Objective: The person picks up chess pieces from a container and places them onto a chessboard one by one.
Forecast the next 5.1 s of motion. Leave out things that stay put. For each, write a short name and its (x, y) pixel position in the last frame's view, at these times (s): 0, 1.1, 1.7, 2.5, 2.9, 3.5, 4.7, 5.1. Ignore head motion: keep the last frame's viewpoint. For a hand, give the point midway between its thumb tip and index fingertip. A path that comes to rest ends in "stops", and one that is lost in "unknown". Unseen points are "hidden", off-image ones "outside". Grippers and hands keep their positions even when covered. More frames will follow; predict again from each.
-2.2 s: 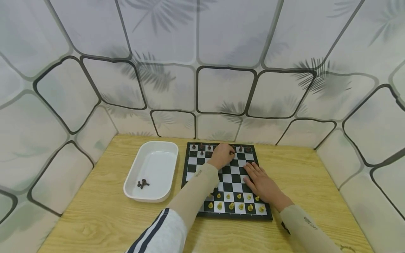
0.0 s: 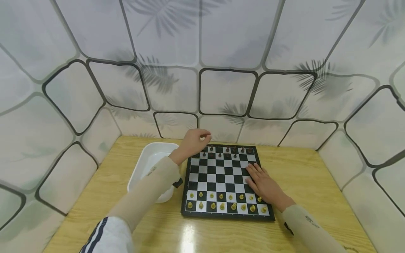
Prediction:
dark brown chess pawn: (150, 184) (150, 184) (150, 184) (155, 177) (158, 177) (160, 177) (185, 152) (201, 150)
left hand: (211, 136) (159, 169) (151, 180) (156, 180) (160, 178) (157, 179) (186, 154) (203, 151)

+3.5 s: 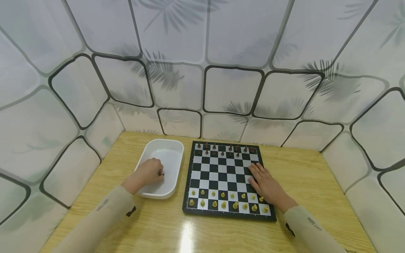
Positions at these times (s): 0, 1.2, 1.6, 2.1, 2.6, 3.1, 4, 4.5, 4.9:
dark brown chess pawn: (162, 174) (188, 150) (204, 149) (223, 150) (235, 148) (242, 150) (246, 153) stops
left hand: (160, 176) (189, 152) (206, 149) (225, 151) (238, 151) (246, 151) (248, 154) stops

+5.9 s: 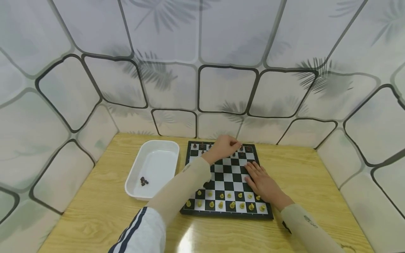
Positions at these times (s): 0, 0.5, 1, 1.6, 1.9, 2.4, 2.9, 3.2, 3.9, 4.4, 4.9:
tall dark brown chess piece: (145, 181) (145, 181) (145, 181) (145, 181) (145, 181) (147, 179) (154, 174) (157, 171) (158, 162) (165, 156) (178, 146)
left hand: (241, 146) (223, 141) (188, 148) (156, 168) (150, 175) (146, 178) (152, 174) (156, 174) (159, 165) (168, 157) (182, 148)

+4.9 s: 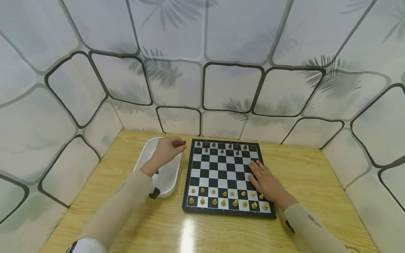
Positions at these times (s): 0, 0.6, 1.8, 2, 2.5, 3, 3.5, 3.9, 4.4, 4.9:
tall dark brown chess piece: (182, 143) (203, 135) (222, 137) (222, 140) (221, 143) (221, 147) stops
left hand: (186, 145) (206, 138) (225, 139) (225, 141) (224, 144) (223, 148) (223, 147) (223, 145) (223, 138) (207, 135)

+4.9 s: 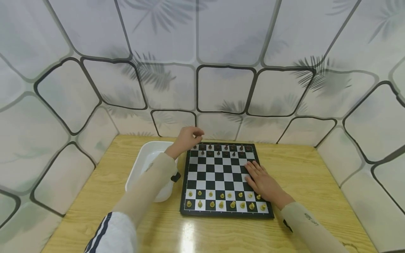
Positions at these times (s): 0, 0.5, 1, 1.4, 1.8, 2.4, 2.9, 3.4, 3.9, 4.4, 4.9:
dark brown chess pawn: (154, 175) (154, 175) (154, 175) (154, 175) (154, 175) (154, 172) (153, 173) (153, 167) (161, 155) (176, 147) (192, 144)
left hand: (203, 135) (182, 142) (162, 155) (155, 163) (155, 170) (156, 174) (155, 177) (156, 170) (164, 155) (179, 148) (196, 144)

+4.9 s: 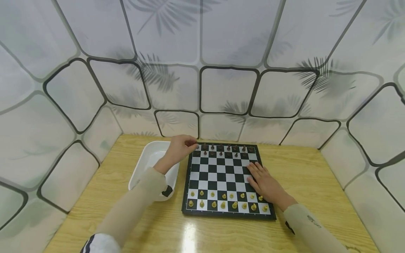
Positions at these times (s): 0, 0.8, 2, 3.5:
dark brown chess pawn: (195, 144) (228, 149) (248, 152) hidden
left hand: (198, 144) (230, 150) (251, 152) unknown

